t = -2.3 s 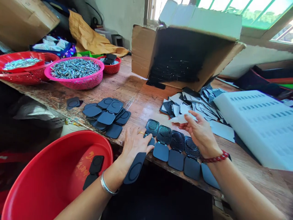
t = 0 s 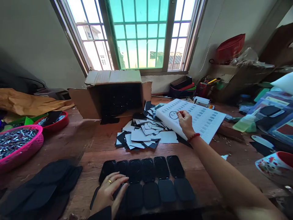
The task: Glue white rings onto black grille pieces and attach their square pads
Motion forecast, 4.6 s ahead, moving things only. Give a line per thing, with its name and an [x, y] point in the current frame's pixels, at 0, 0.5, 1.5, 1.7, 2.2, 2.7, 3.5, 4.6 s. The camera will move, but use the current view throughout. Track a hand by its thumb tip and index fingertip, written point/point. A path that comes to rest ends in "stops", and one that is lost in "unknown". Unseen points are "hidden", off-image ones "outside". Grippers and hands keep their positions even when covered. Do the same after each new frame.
white ring: [174, 115] [176, 157] [174, 162] stops
black cover pad with embossed circle: [102, 215] [147, 214] [161, 204] [156, 209] outside outside outside outside
left hand: [126, 182]/[128, 179] [163, 180]/[164, 170] [172, 179]/[171, 167] [170, 180]/[170, 164] [141, 187]/[141, 189] [147, 186]/[149, 177] [162, 192]/[160, 177] [140, 188]/[143, 176]
right hand: [175, 110]/[175, 112] [177, 150]/[178, 155] [178, 157]/[178, 158] [176, 146]/[176, 149] [170, 112]/[172, 111] [172, 110]/[170, 110] [163, 158]/[162, 159] [173, 110]/[174, 110]

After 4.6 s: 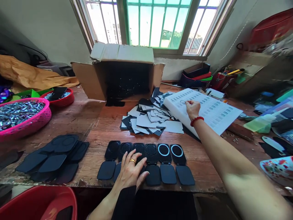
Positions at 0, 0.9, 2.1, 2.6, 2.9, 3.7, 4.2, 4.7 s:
white ring: [183, 103] [150, 150] stops
white ring: hidden hidden hidden [159, 113] [138, 147] stops
black cover pad with embossed circle: [124, 203] [131, 202] [112, 201] [119, 204] [120, 205] [121, 204] [118, 192] [103, 200]
left hand: [143, 168]/[146, 159] [148, 172]/[149, 159] [128, 166]/[131, 157] [138, 170]/[138, 159] [139, 171]/[138, 160] [138, 171]/[138, 160] [131, 168]/[135, 160] [122, 167]/[124, 159]
right hand: [184, 99]/[185, 100] [154, 144]/[152, 146] [183, 102]/[183, 102] [161, 117]/[162, 115] [139, 142]/[140, 143] [143, 148]/[140, 151] [180, 99]/[183, 97] [182, 97]/[181, 98]

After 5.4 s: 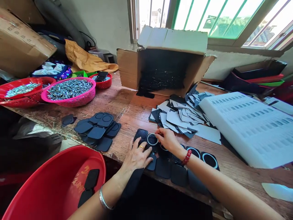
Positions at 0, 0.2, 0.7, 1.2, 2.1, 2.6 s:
black cover pad with embossed circle: [133, 182] [133, 182] [130, 182] [134, 169] [139, 168] [127, 173]
left hand: [151, 158]/[151, 148] [151, 158]/[151, 148] [147, 155]/[151, 149] [147, 153]/[150, 148] [149, 151]/[151, 146] [142, 147]/[144, 141]
right hand: [156, 135]/[154, 137] [156, 135]/[154, 138] [157, 140]/[154, 142] [168, 127]/[168, 129] unknown

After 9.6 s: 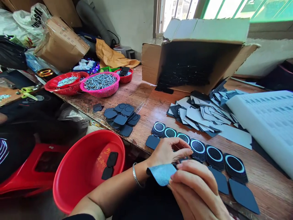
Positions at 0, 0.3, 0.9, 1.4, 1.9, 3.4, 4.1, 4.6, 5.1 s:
white ring: [159, 126] [159, 126] [159, 126] [159, 126] [155, 122] hidden hidden hidden hidden
black hinged grille piece: [156, 135] [156, 135] [156, 135] [156, 134] [151, 131] [174, 167] stops
black cover pad with embossed circle: [162, 174] [177, 186] [185, 144] [200, 144] [194, 145] [194, 165] [194, 165] [192, 164] [190, 163]
left hand: [197, 153]/[191, 153] [181, 129]/[179, 137] [189, 148]/[188, 146] [163, 140]/[161, 122] [153, 135]/[152, 120] [184, 166]/[190, 166] [187, 163]/[189, 165] [184, 162]/[187, 161] [183, 163]/[187, 161]
right hand: [179, 186]/[165, 182] [205, 175]/[206, 178] [208, 156]/[210, 143] [211, 146]/[210, 150] [203, 145]/[202, 148] [200, 160]/[204, 167] [200, 159]/[207, 168] [199, 159]/[207, 170] [199, 160]/[201, 168]

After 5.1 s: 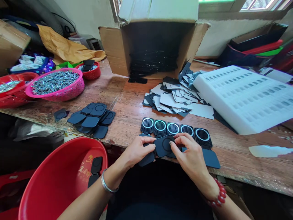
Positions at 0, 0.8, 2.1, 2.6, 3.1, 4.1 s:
black hinged grille piece: [154, 153] [159, 167] hidden hidden hidden hidden
black cover pad with embossed circle: [165, 146] [169, 160] hidden hidden hidden hidden
pile of black square pads: [92, 119] [92, 119] [90, 121] [96, 119] [96, 123] [70, 179]
left hand: [158, 148]/[163, 145] [162, 159]/[155, 168] [86, 115]/[82, 115] [92, 116]/[87, 117] [97, 120]/[98, 117] [67, 178]/[78, 169]
right hand: [172, 141]/[175, 148] [170, 145]/[170, 150] [95, 127]/[101, 126] [101, 116]/[104, 118] [104, 120]/[106, 118] [78, 186]/[77, 174]

